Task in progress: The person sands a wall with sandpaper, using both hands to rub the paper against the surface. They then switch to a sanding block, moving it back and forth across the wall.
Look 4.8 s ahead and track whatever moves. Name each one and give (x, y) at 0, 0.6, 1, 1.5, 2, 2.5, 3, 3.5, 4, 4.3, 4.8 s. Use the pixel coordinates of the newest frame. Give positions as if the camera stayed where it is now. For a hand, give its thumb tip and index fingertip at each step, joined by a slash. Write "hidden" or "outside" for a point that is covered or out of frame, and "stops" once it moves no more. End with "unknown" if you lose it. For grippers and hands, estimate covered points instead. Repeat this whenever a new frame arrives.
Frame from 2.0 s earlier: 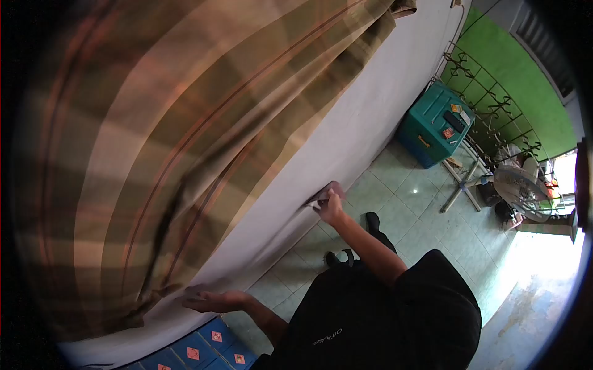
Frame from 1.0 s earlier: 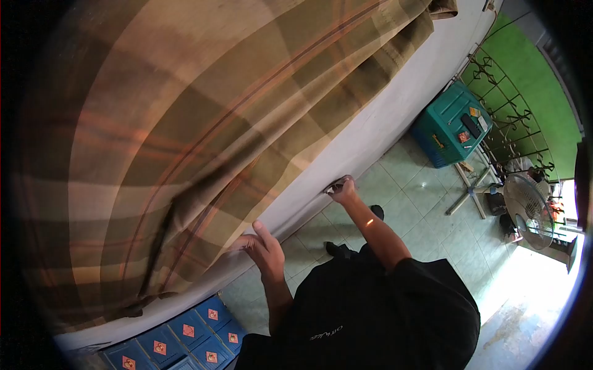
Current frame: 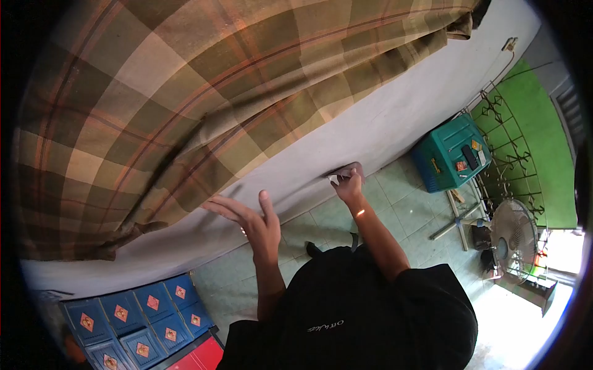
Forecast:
folded sandpaper sheet: (346, 172) (373, 146) (342, 155) (333, 155) (349, 155) (346, 141) (329, 158) (320, 164) (309, 173) (311, 181) (310, 179)
left hand: (263, 187)/(208, 197) (257, 215)/(253, 203) (249, 211)/(246, 200) (244, 210)/(243, 200) (253, 209)/(252, 199) (265, 200)/(263, 191) (279, 201)/(275, 191) (272, 202)/(267, 192) (258, 226)/(252, 217) (246, 222)/(242, 213) (238, 220)/(232, 212)
right hand: (352, 166)/(343, 163) (360, 144)/(356, 137) (331, 159)/(343, 139) (316, 173)/(323, 148) (335, 155)/(350, 138) (333, 160)/(336, 135) (318, 184)/(323, 150) (315, 188)/(311, 156) (307, 193)/(300, 166) (310, 196)/(305, 173) (309, 195)/(301, 172)

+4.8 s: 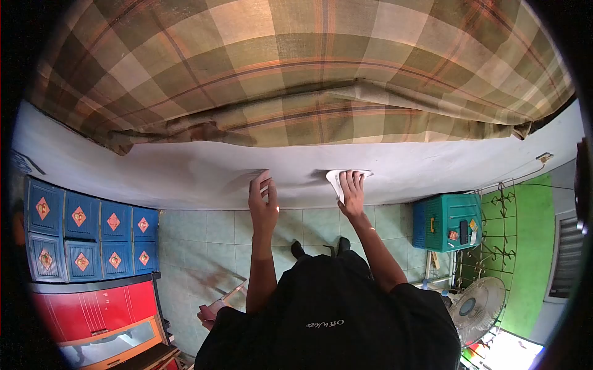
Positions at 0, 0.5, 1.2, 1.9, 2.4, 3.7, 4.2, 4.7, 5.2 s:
folded sandpaper sheet: (344, 179) (350, 176) (343, 172) (344, 171) (345, 172) (381, 166) (353, 171) (317, 177) (298, 178)
left hand: (273, 182)/(269, 171) (265, 179)/(252, 169) (264, 175)/(252, 169) (264, 174)/(253, 168) (265, 175)/(254, 169) (267, 176)/(258, 170) (265, 176)/(258, 169) (258, 188)/(253, 181) (244, 196)/(240, 189)
right hand: (335, 193)/(341, 169) (336, 189)/(346, 167) (331, 185)/(340, 161) (330, 182)/(338, 160) (332, 185)/(340, 162) (365, 177)/(379, 156) (339, 183)/(350, 160) (318, 182)/(313, 164) (301, 185)/(293, 166)

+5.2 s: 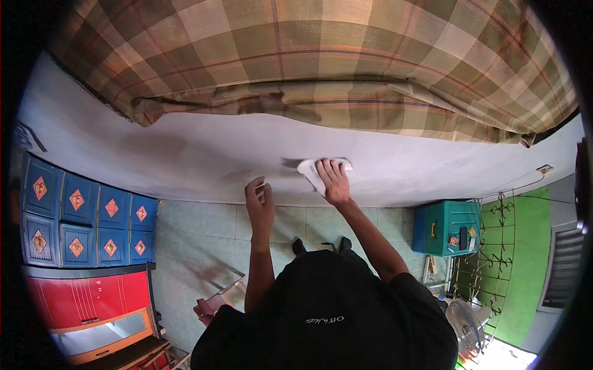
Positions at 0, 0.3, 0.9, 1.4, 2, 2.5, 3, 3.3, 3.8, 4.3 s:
folded sandpaper sheet: (321, 171) (311, 171) (305, 177) (310, 174) (319, 180) (312, 179) (290, 183) (263, 174) (236, 192) (246, 192)
left hand: (268, 184)/(263, 177) (258, 185)/(254, 178) (241, 184)/(239, 177) (241, 195)/(240, 188) (241, 199)/(240, 192) (242, 200)/(240, 192) (239, 202)/(237, 194) (247, 207)/(243, 198) (240, 205)/(222, 190) (252, 199)/(250, 200)
right hand: (323, 178)/(318, 159) (311, 179)/(309, 159) (299, 187)/(305, 167) (300, 189)/(308, 168) (314, 189)/(319, 170) (310, 185)/(310, 168) (299, 191)/(287, 173) (278, 187)/(256, 166) (244, 201)/(236, 196) (273, 194)/(277, 172)

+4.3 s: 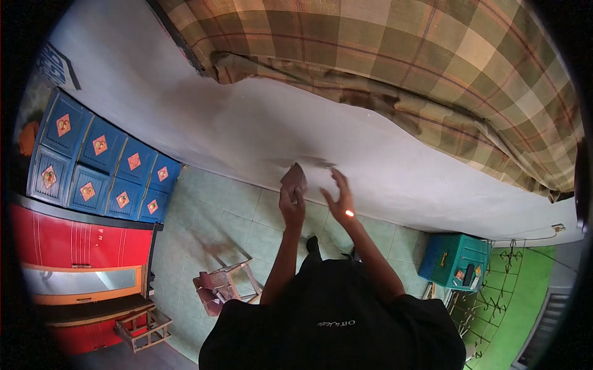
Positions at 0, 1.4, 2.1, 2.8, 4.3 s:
folded sandpaper sheet: (295, 179) (308, 154) (311, 168) (312, 143) (275, 120)
left hand: (299, 187)/(296, 187) (325, 170)/(307, 148) (320, 179)/(309, 159) (321, 161)/(322, 137) (291, 142)/(284, 113)
right hand: (323, 187)/(332, 167) (410, 179)/(411, 176) (411, 181)/(411, 177) (407, 181)/(420, 171) (391, 157)/(438, 160)

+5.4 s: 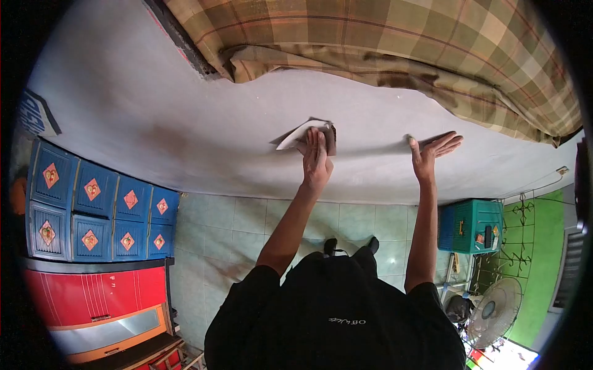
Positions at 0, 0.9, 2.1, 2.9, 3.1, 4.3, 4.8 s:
folded sandpaper sheet: (308, 137) (317, 163) (334, 159) (383, 153) (411, 137) (437, 146) (486, 135)
left hand: (320, 149)/(318, 129) (325, 172)/(334, 159) (336, 167)/(350, 158) (391, 161)/(397, 149) (424, 149)/(424, 130) (445, 159)/(449, 144) (489, 146)/(497, 131)
right hand: (408, 137)/(454, 132) (410, 138)/(454, 132) (456, 165)/(473, 147) (484, 166)/(495, 157) (487, 161)/(498, 154) (496, 173)/(504, 164) (500, 177)/(502, 165)

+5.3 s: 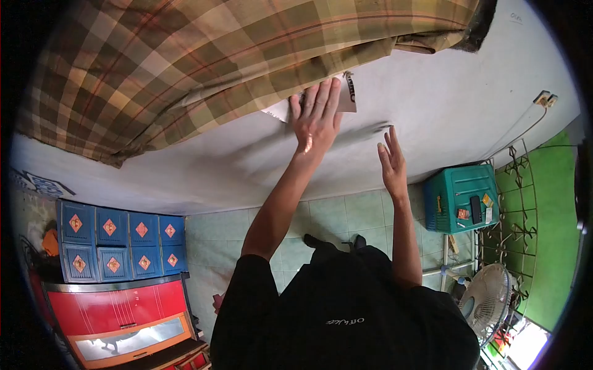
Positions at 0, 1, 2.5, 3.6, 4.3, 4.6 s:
folded sandpaper sheet: (313, 99) (306, 100) (333, 133) (352, 136) (353, 113) (353, 146)
left hand: (338, 106)/(334, 81) (328, 105)/(324, 81) (351, 142)/(350, 125) (368, 138)/(365, 126) (375, 124)/(375, 108) (372, 148)/(371, 135)
right hand: (380, 146)/(392, 127) (376, 145)/(392, 124) (411, 157)/(424, 139) (439, 130)/(454, 112) (435, 126)/(456, 113) (434, 126)/(454, 111)

